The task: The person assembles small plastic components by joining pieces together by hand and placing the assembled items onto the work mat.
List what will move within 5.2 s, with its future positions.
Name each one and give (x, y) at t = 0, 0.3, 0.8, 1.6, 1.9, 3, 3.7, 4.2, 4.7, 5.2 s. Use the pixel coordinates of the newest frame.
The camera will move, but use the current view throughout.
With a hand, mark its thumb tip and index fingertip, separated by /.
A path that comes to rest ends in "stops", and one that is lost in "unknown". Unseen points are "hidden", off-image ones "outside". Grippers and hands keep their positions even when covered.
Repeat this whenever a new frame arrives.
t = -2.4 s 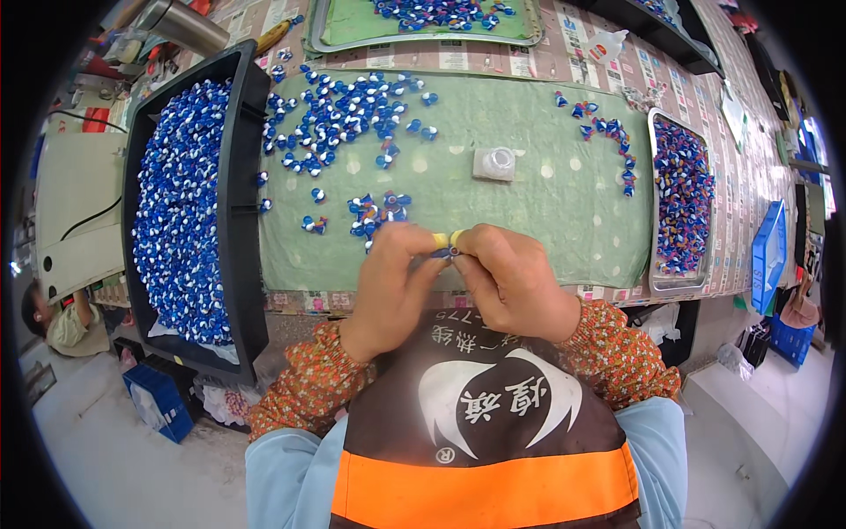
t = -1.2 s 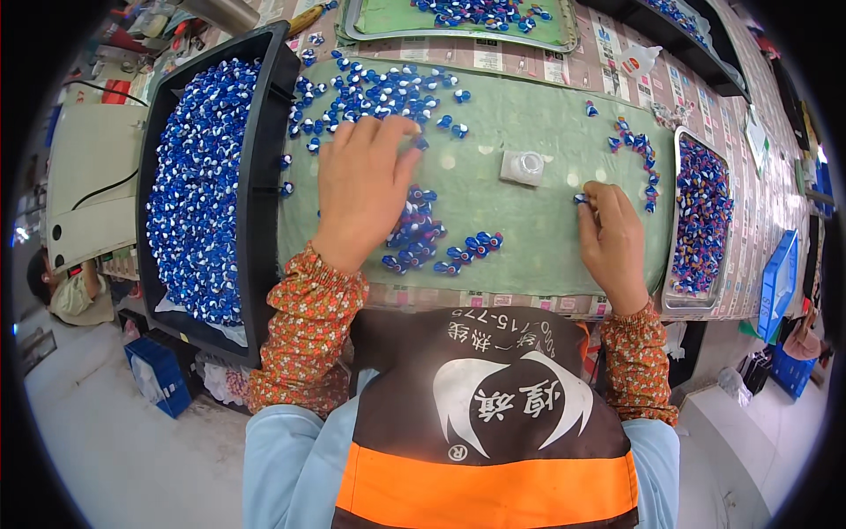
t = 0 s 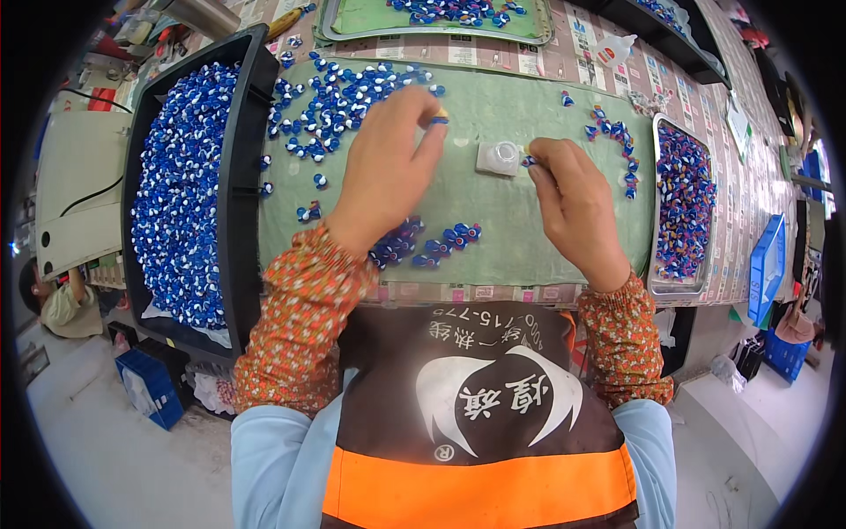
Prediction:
blue and red plastic part: (527, 161) (511, 155) (491, 180) (469, 226) (464, 232) (460, 238) (468, 241) (497, 239) (504, 237) (504, 237)
blue and white plastic part: (438, 120) (410, 180) (428, 208) (445, 226) (448, 233) (445, 241) (452, 243) (484, 238) (492, 235) (492, 235)
left hand: (434, 134)/(430, 119) (411, 185)/(412, 175) (421, 213)/(429, 201) (430, 231)/(442, 220) (439, 241)/(442, 226) (442, 251)/(436, 233) (443, 255)/(439, 235) (321, 249)/(321, 205) (263, 523)/(243, 496) outside
right hand: (538, 167)/(535, 149) (526, 165)/(516, 146) (506, 190)/(500, 167) (476, 239)/(482, 223) (474, 246)/(479, 235) (466, 251)/(474, 241) (474, 253)/(473, 229) (513, 249)/(514, 228) (541, 242)/(542, 230) (538, 237)/(540, 228)

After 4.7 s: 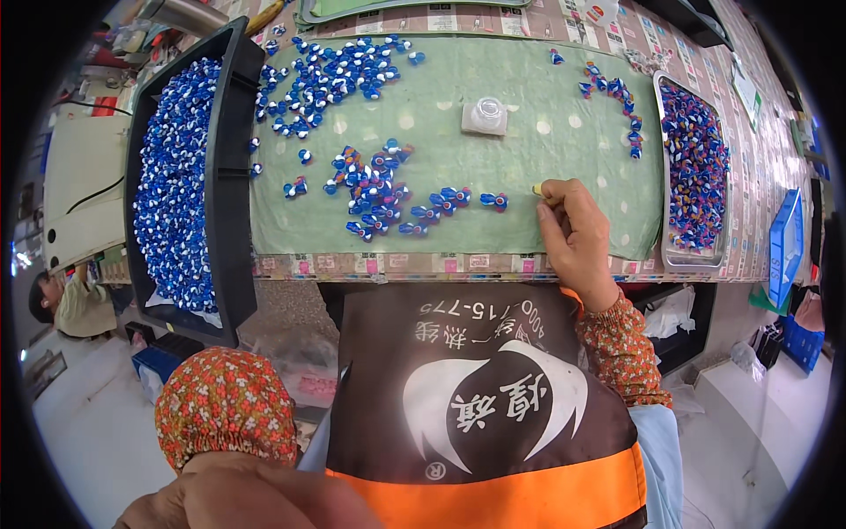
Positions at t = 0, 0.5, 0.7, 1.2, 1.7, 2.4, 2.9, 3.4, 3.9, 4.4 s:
blue and red plastic part: (501, 202) (501, 202) (501, 202) (502, 198) (494, 201) (454, 200) hidden hidden hidden hidden
joined blue plastic piece: hidden hidden hidden hidden hidden hidden (449, 198) (445, 197) (432, 201) (438, 208)
large handful of joined blue pieces: (375, 193) (375, 193) (375, 193) (375, 193) (394, 196) (414, 196) (407, 204) (405, 201) (397, 171) (397, 171)
left hand: (230, 491)/(209, 457) outside/(211, 524) outside (364, 281)/(335, 225) (422, 245)/(392, 161) (434, 241)/(420, 163) (422, 244)/(401, 178) (423, 231)/(406, 179) (422, 205)/(414, 190) (425, 210)/(418, 201)
right hand: (546, 208)/(546, 195) (543, 204)/(544, 192) (538, 209)/(539, 193) (501, 214)/(501, 182) (497, 220)/(493, 177) (474, 220)/(464, 174) (465, 212)/(454, 183) (449, 207)/(444, 181) (447, 218)/(446, 190) (447, 222)/(448, 198)

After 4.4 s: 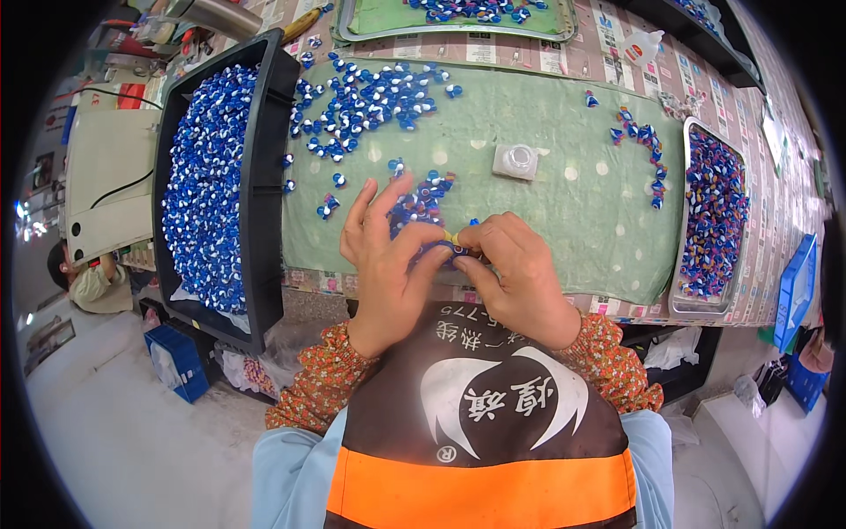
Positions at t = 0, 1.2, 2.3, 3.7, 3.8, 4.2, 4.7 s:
blue and red plastic part: (657, 202) (664, 193) (610, 197) (504, 158) (504, 159) (487, 177) (458, 207)
blue and white plastic part: hidden hidden (345, 144) (423, 216) (429, 218) (436, 216) (436, 225)
left hand: (443, 250)/(438, 239) (419, 243)/(426, 233) (349, 148)/(340, 143) (415, 222)/(419, 206) (420, 223)/(425, 208) (427, 224)/(432, 211) (424, 228)/(435, 218)
right hand: (464, 262)/(466, 242) (637, 222)/(644, 205) (616, 210)/(622, 194) (553, 178)/(533, 152) (554, 178)/(533, 152) (545, 179)/(524, 159) (496, 219)/(493, 194)

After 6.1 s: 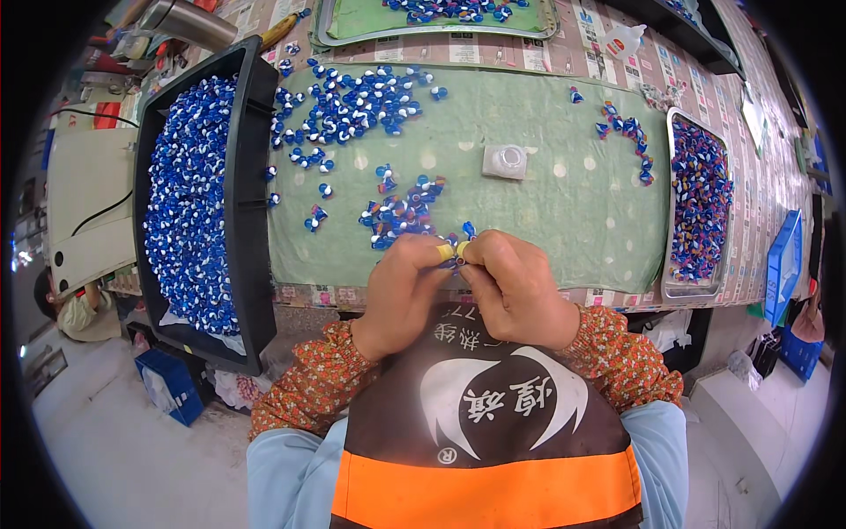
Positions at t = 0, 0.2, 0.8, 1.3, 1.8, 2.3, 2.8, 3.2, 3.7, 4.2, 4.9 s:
blue and red plastic part: (460, 262) (462, 263) (474, 244) hidden hidden hidden hidden hidden hidden hidden hidden
blue and white plastic part: (448, 263) (450, 264) (460, 242) hidden hidden hidden hidden hidden hidden hidden hidden
large handful of joined blue pieces: (400, 216) (400, 216) (400, 216) (431, 217) (421, 211) (393, 37) outside hidden hidden hidden hidden
small handful of joined blue pieces: hidden hidden hidden hidden hidden (405, 225) (405, 225) (405, 225) (405, 225) (431, 201) (455, 193)
left hand: (443, 273)/(443, 253) (444, 274)/(443, 255) (390, 246)/(357, 198) (462, 270)/(463, 203) (435, 238)/(442, 216) (422, 34)/(415, 26) outside (282, 175)/(286, 158) (357, 247)/(312, 216) (466, 242)/(432, 178) (468, 215)/(471, 199)
right hand: (468, 269)/(473, 259) (469, 271)/(474, 260) (480, 256)/(480, 237) (513, 245)/(510, 232) (550, 264)/(550, 254) (552, 257)/(557, 246) (551, 256)/(556, 245) (560, 251)/(561, 244) (565, 243)/(565, 235) (568, 235)/(570, 226) (566, 241)/(566, 235)

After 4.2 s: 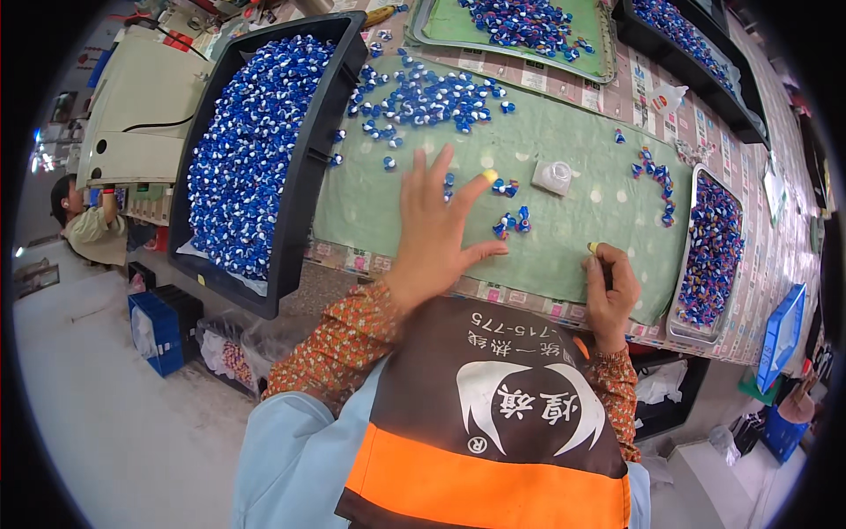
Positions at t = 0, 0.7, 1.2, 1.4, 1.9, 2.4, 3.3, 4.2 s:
small white glue bottle: (668, 99) (668, 99) (668, 99) (668, 99) (668, 99) (669, 102) (607, 185) hidden
small handful of joined blue pieces: (476, 202) (498, 201) (463, 131) (463, 26) outside hidden hidden hidden
left hand: (501, 244)/(487, 177) (507, 222)/(514, 206) (493, 134)/(485, 122) (494, 25)/(483, 22) outside (425, 199)/(428, 194) (431, 216)/(433, 211) (432, 217)/(432, 209)
right hand: (591, 260)/(594, 251) (589, 264)/(590, 258) (582, 271)/(584, 263) (582, 268)/(585, 259) (607, 259)/(609, 252) (656, 108)/(682, 102) (615, 204)/(618, 168) unknown

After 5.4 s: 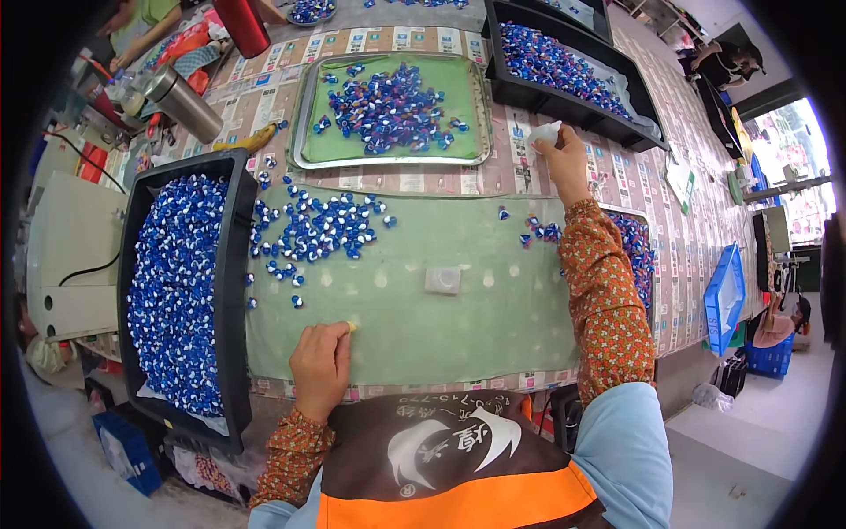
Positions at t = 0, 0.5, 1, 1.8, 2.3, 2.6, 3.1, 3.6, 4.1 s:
handful of blue and red parts: hidden hidden (622, 257) (641, 273) (531, 273) (522, 259) stops
pile of blue and white parts: (319, 226) (319, 226) (319, 226) (319, 226) (319, 226) (314, 227) (339, 233) (340, 254) (349, 262)
left hand: (343, 336)/(344, 331) (339, 335)/(341, 329) (332, 336)/(336, 328) (339, 334)/(341, 325) (341, 335)/(343, 328) (334, 274)/(319, 240) (362, 251)/(354, 216) (405, 243)/(397, 197) (380, 290)/(385, 249)
right hand: (538, 141)/(546, 132) (629, 207)/(641, 186) (597, 262)/(629, 232) (633, 267)/(640, 257) (523, 282)/(522, 268) (511, 271)/(518, 242) (537, 268)/(541, 245) (545, 291)/(548, 273) (515, 314)/(511, 296)

